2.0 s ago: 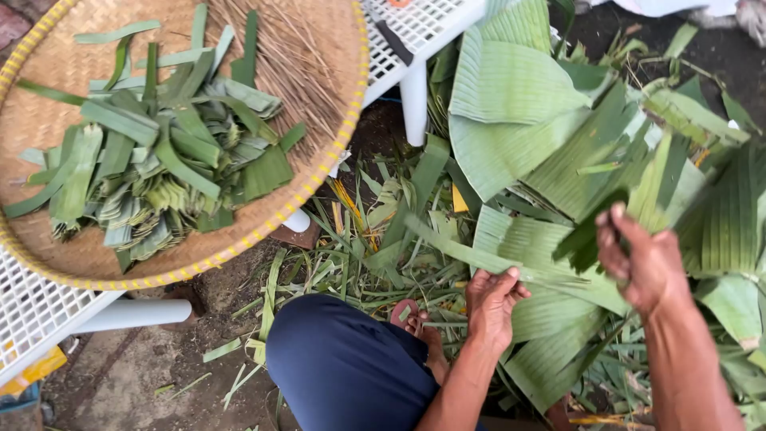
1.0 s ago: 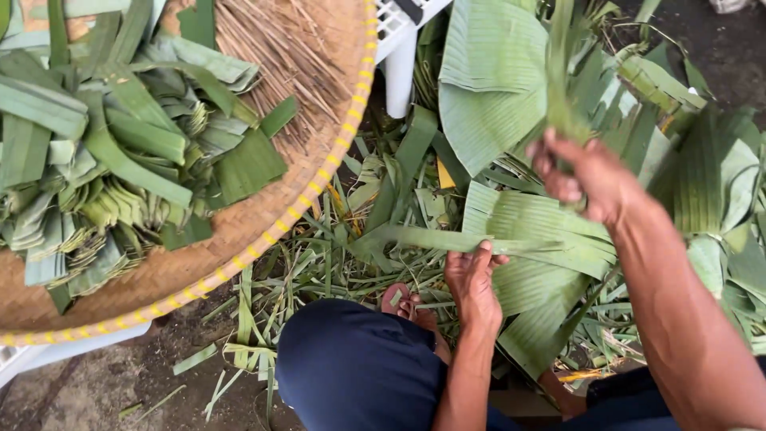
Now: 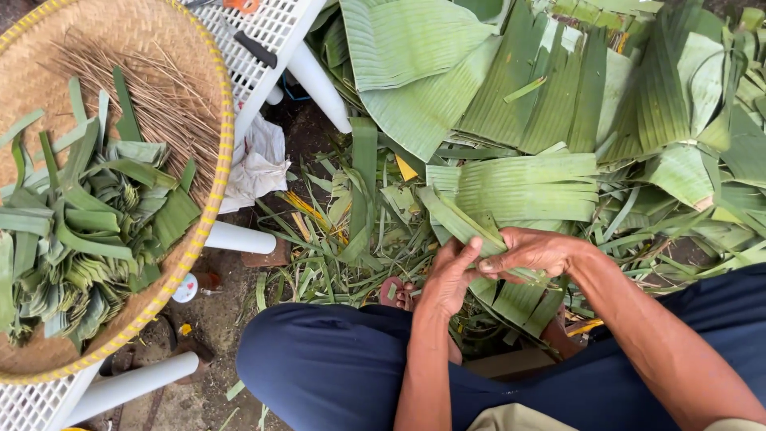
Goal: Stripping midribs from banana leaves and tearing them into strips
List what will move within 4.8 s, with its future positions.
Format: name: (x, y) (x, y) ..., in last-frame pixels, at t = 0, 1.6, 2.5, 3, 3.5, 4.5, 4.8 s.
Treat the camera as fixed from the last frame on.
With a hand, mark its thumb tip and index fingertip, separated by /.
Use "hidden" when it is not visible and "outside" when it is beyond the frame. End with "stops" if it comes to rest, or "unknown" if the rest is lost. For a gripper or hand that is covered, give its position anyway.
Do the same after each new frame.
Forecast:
black-handled knife: (248, 43) hidden (581, 257) (571, 253) (568, 257) (561, 252) (560, 236)
bunch of long banana leaf strips: (476, 235) (375, 226) (459, 266) (474, 269) (482, 275) stops
left hand: (482, 240)/(480, 235) (391, 211)/(408, 207) (500, 258)/(524, 259) (534, 274)/(543, 267) (548, 274)/(558, 267) (504, 264)/(529, 260) (481, 266)/(519, 259)

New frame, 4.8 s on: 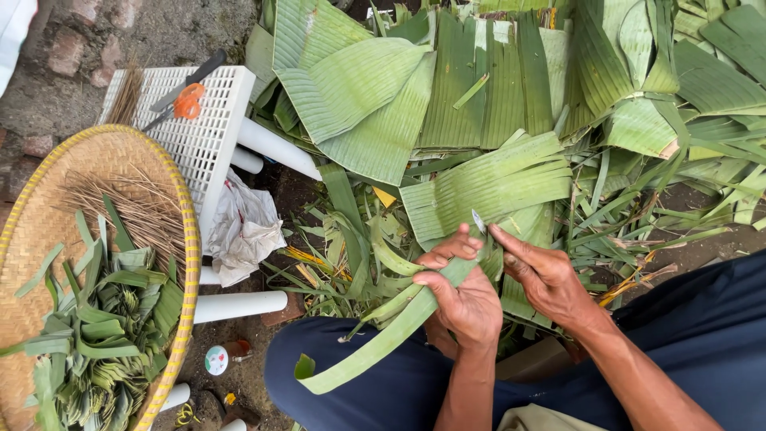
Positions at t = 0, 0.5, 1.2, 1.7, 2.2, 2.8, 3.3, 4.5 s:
black-handled knife: (486, 232) (496, 231) (508, 257) (516, 275) (517, 276) (499, 286) (506, 270) (512, 276)
bunch of long banana leaf strips: (413, 293) (406, 293) (357, 294) (407, 259) (410, 258) (411, 251) (407, 242) (420, 240)
left hand: (414, 281)/(446, 265) (410, 276)/(439, 268) (350, 276)/(368, 268) (373, 247)/(394, 241) (373, 253)/(403, 242) (375, 255)/(407, 241) (386, 245)/(417, 234) (381, 245)/(424, 228)
right hand: (508, 259)/(494, 227) (528, 260)/(510, 238) (649, 220)/(644, 212) (488, 306)/(485, 264) (483, 306)/(484, 273) (468, 306)/(470, 286) (474, 287)/(477, 275) (478, 297)/(478, 286)

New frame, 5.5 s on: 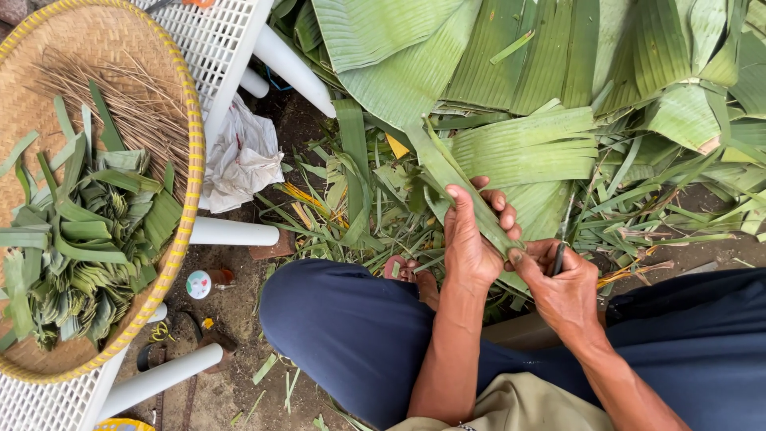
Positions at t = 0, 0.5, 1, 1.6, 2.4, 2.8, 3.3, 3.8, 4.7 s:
black-handled knife: (561, 245) (550, 250) (561, 251) (558, 246) (562, 255) (592, 215) (566, 204) (557, 202) (524, 237)
bunch of long banana leaf strips: (464, 198) (469, 199) (482, 202) (475, 190) (485, 192) (498, 189) (539, 211) (533, 214) (468, 202)
left hand: (447, 185)/(482, 181) (454, 184)/(490, 187) (462, 186)/(500, 192) (465, 187)/(495, 190) (481, 186)/(503, 188) (516, 202)/(526, 208) (563, 252)/(529, 233) (551, 261)/(528, 248) (461, 192)/(478, 198)
right hand: (514, 255)/(520, 253) (517, 266)/(518, 255) (517, 269)/(520, 256) (512, 266)/(523, 257) (519, 268)/(527, 265) (549, 233)/(556, 229) (528, 221)/(553, 225) (529, 226)/(564, 217) (502, 261)/(509, 259)

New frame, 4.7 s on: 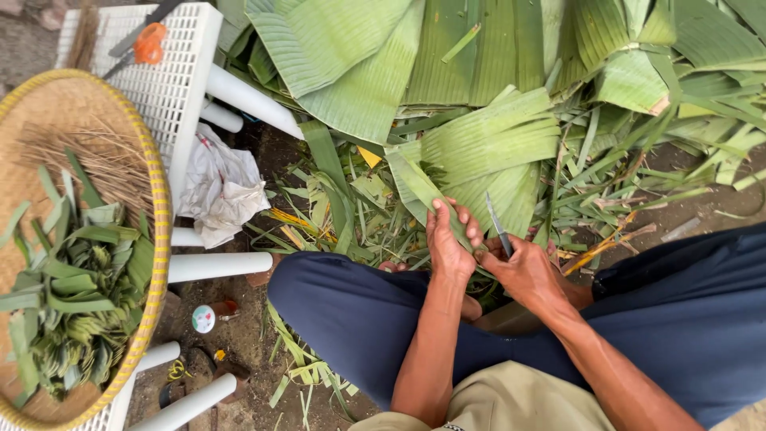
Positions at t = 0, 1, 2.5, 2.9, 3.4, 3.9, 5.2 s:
black-handled knife: (500, 232) (553, 196) (689, 110) (728, 164) (535, 179) (543, 180) (518, 211)
bunch of long banana leaf strips: (440, 206) (476, 213) (488, 222) (476, 216) (512, 209) (525, 191) (494, 208)
left hand: (431, 198)/(448, 201) (475, 200)/(487, 211) (486, 233)/(492, 245) (482, 222)/(492, 230) (515, 229)/(516, 228) (514, 221)/(520, 222) (488, 212)/(503, 210)
right hand: (481, 259)/(489, 256) (524, 218)/(528, 213) (682, 142)/(686, 130) (692, 171)/(694, 158) (504, 200)/(530, 213) (507, 191)/(533, 186) (533, 208)/(509, 194)

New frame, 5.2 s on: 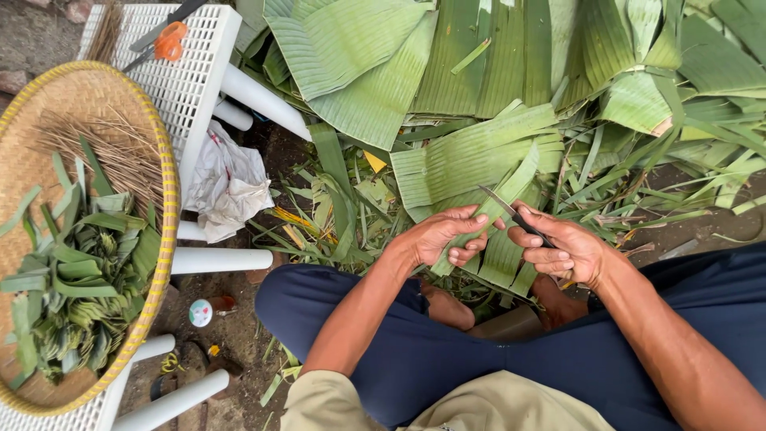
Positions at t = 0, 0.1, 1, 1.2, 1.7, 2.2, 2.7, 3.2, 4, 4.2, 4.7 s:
black-handled knife: (515, 215) (515, 215) (472, 123) (466, 117) (513, 122) (438, 113) (465, 134) (458, 125) (446, 111) (467, 110) (504, 109)
bunch of long banana leaf strips: (491, 211) (497, 206) (450, 105) (443, 113) (475, 68) (432, 192) (425, 223) (436, 203) (478, 195) (478, 120) (502, 148)
small stack of short leaf strips: hidden hidden hidden hidden hidden hidden hidden hidden (390, 195) (225, 260) outside
left hand: (485, 214)/(500, 214) (486, 214)/(498, 215) (435, 133)/(455, 139) (433, 128)/(452, 134) (396, 97)/(452, 138) (441, 133)/(450, 137) (455, 160)/(456, 164) (408, 141)/(390, 155) (370, 160)/(388, 159) (205, 239)/(218, 218) outside
right hand: (529, 212)/(506, 199) (530, 214)/(506, 199) (486, 118)/(481, 116) (477, 113)/(477, 115) (502, 126)/(476, 119) (482, 134)/(438, 98) (484, 146)/(505, 145) (467, 117)/(462, 111) (435, 156)/(455, 146) (439, 137)/(441, 146) unknown

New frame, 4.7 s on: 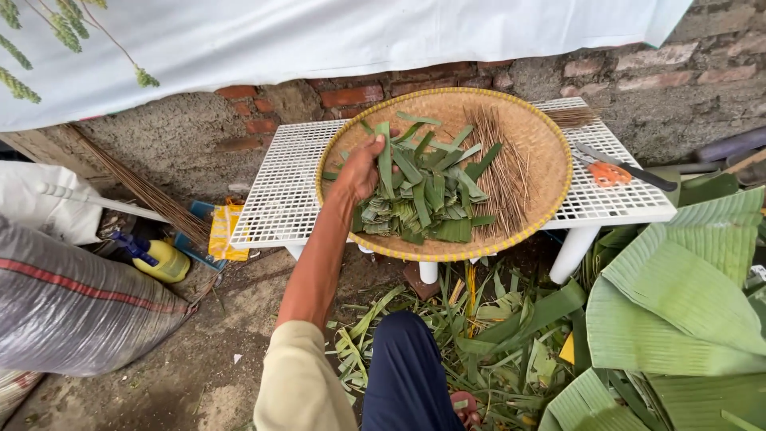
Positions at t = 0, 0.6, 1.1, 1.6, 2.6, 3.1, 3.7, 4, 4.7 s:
bunch of long banana leaf strips: outside outside outside outside outside (631, 421) (617, 410) (616, 406) (611, 405)
small stack of short leaf strips: (384, 162) (428, 185) (472, 208) stops
left hand: (380, 135)/(394, 131) (411, 169)/(398, 157) outside outside outside outside outside outside outside

